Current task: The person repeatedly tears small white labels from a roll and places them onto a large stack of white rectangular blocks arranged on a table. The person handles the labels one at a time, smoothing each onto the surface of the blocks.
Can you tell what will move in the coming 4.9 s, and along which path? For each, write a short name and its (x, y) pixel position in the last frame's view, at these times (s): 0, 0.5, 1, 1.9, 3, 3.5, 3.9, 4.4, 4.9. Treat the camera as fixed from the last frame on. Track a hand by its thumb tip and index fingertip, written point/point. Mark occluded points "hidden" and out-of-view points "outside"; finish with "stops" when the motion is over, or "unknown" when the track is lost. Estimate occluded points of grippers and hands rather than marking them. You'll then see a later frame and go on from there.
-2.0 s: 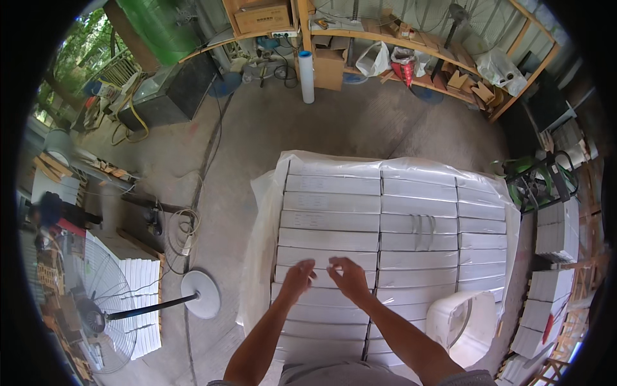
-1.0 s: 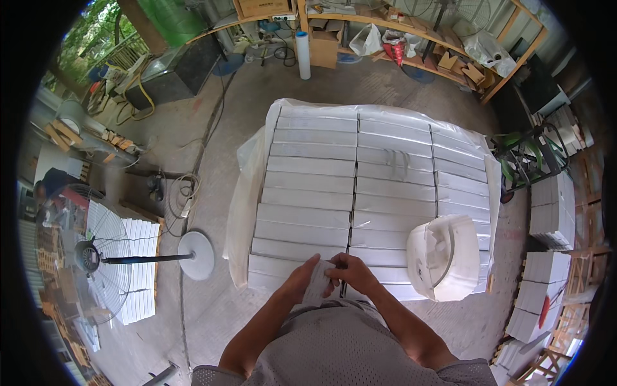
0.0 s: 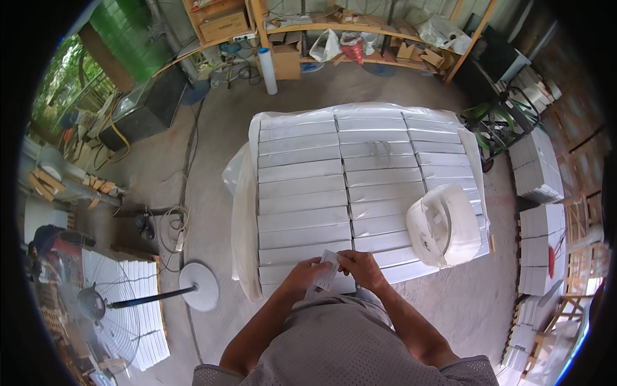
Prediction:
white printed label: (327, 270) (317, 276) (308, 276) (313, 276) (331, 272) (363, 258) (398, 257) (386, 259) (357, 237)
white label backing paper: hidden hidden hidden hidden hidden hidden (426, 233) (424, 215) hidden
left hand: (327, 260)/(334, 265) (320, 271)/(326, 272) (313, 269)/(318, 271) (318, 270)/(317, 272) (330, 266)/(331, 268) (367, 255)/(362, 255) (414, 230)/(409, 230) (430, 217)/(423, 212) (349, 242)/(345, 245)
right hand: (340, 256)/(337, 259) (337, 264)/(330, 269) (324, 270)/(323, 271) (326, 269)/(329, 267) (345, 262)/(346, 262) (371, 256)/(371, 252) (402, 258)/(395, 257) (390, 258)/(392, 259) (370, 236)/(376, 233)

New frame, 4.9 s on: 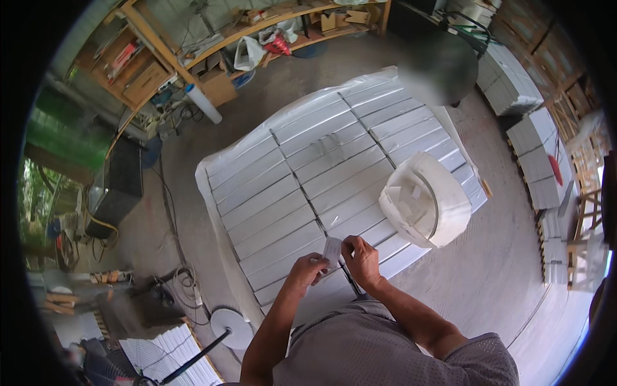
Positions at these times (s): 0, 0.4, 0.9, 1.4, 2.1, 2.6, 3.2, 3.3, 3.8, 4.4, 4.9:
stack of white labels: hidden hidden hidden hidden hidden hidden (289, 288) (293, 290) (302, 299) (297, 307) (297, 316)
white printed label: (332, 253) (305, 244) (257, 219) (249, 214) (246, 214) stops
left hand: (327, 259)/(326, 262) (296, 254)/(299, 255) (247, 225)/(248, 228) (239, 218)/(237, 221) (236, 225)/(232, 225) (245, 237)/(239, 226) (275, 263)/(297, 264) (278, 266)/(303, 267) (290, 274)/(315, 287) (292, 281)/(311, 284) (302, 287)/(313, 285)
right hand: (346, 246)/(350, 242) (319, 238)/(323, 239) (270, 215)/(272, 217) (262, 213)/(263, 215) (262, 211)/(265, 215) (268, 224)/(263, 212) (292, 282)/(291, 268) (298, 283)/(300, 271) (310, 286)/(314, 279) (320, 276)/(320, 276) (317, 280)/(313, 286)

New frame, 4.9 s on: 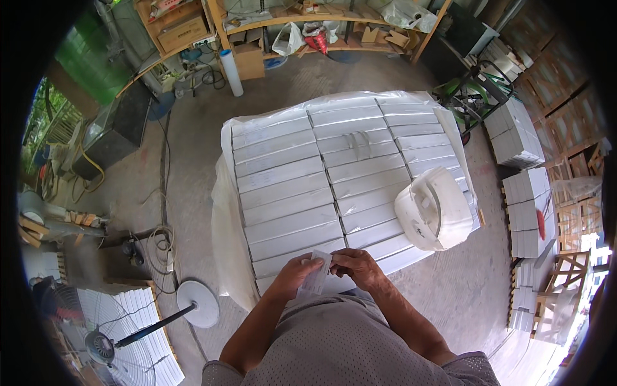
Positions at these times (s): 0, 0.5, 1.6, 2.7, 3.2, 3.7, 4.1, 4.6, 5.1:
white printed label: (317, 271) (317, 270) hidden (352, 258) (408, 252) (388, 250) (362, 237) (306, 221) (267, 192)
white label backing paper: hidden hidden hidden hidden (406, 223) (401, 206) hidden hidden hidden
left hand: (320, 259)/(327, 261) (320, 260)/(324, 261) (322, 254)/(322, 253) (347, 251)/(346, 249) (394, 219)/(390, 217) (408, 209)/(401, 204) (345, 245)/(341, 248) (293, 230)/(294, 234) (257, 199)/(255, 203)
right hand: (338, 254)/(330, 262) (331, 258)/(328, 261) (333, 250)/(333, 248) (353, 247)/(351, 246) (403, 252)/(397, 252) (382, 251)/(383, 251) (367, 235)/(371, 234) (324, 224)/(322, 223) (282, 200)/(284, 201)

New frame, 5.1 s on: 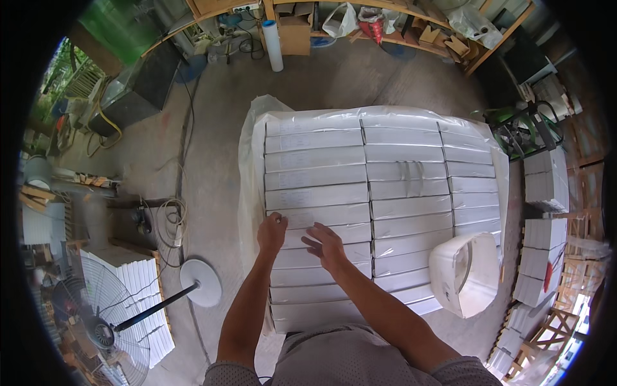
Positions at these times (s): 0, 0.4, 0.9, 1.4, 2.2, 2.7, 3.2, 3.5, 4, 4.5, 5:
stack of white labels: hidden hidden hidden hidden (319, 306) (330, 319) (331, 328) (326, 326) (336, 328) stops
left hand: (285, 218)/(281, 220) (283, 216)/(279, 218) (276, 220)/(269, 220) (296, 240)/(297, 226) (314, 274)/(342, 288) (332, 295)/(352, 312) (336, 301)/(355, 310) (334, 301)/(349, 306) (343, 306)/(353, 308) (339, 305)/(350, 303) (338, 305)/(350, 300)
right hand: (314, 229)/(314, 225) (311, 230)/(311, 225) (312, 230)/(311, 225) (313, 234)/(308, 222) (329, 302)/(329, 286) (347, 307)/(346, 302) (360, 302)/(358, 300) (364, 305)/(358, 309) (356, 310)/(352, 304) (353, 306)/(354, 297) (353, 307)/(353, 302)

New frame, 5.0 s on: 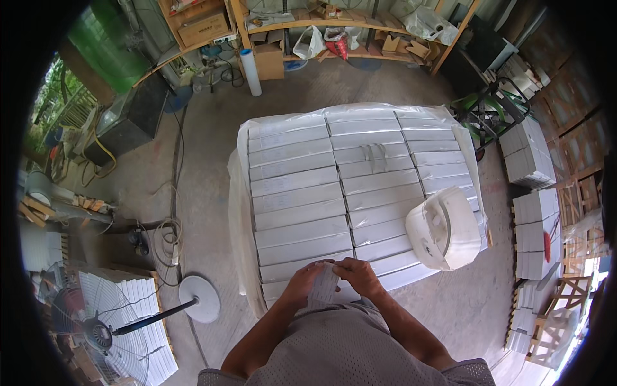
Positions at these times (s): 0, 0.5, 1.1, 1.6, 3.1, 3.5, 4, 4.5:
left hand: (321, 265)/(332, 263) (319, 267)/(327, 266) (325, 266)/(330, 268) (323, 266)/(326, 268) (326, 265)/(324, 267) (321, 262)/(322, 263) (328, 262)/(328, 265) (338, 263)/(338, 266)
right hand: (336, 268)/(336, 267) (343, 264)/(341, 265) (350, 261)/(338, 268) (341, 265)/(334, 270) (336, 266)/(337, 263) (337, 264)/(339, 259) (339, 264)/(345, 260) (348, 263)/(347, 261)

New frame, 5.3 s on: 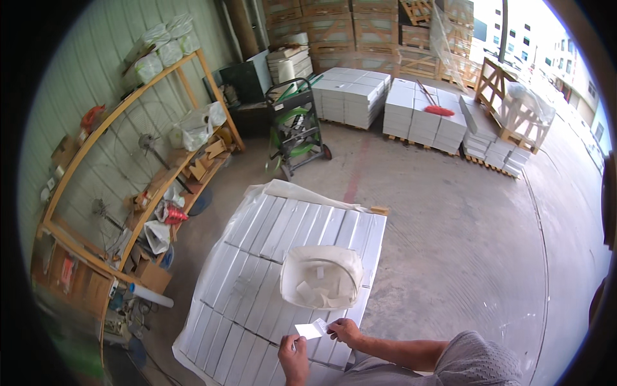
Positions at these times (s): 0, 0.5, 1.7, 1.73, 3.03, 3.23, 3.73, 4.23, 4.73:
white printed label: (321, 326) (325, 344) (257, 384) (255, 384) (242, 383) stops
white label backing paper: (308, 331) (308, 290) hidden hidden hidden hidden hidden hidden hidden
left hand: (304, 339)/(301, 338) (310, 288)/(306, 289) outside outside outside/(257, 381) outside outside outside outside
right hand: (329, 327)/(328, 329) (330, 339)/(330, 337) (265, 374)/(270, 373) (263, 375)/(268, 374) (244, 371)/(239, 369) (257, 380)/(250, 379) (274, 382)/(269, 377) outside outside/(295, 385)

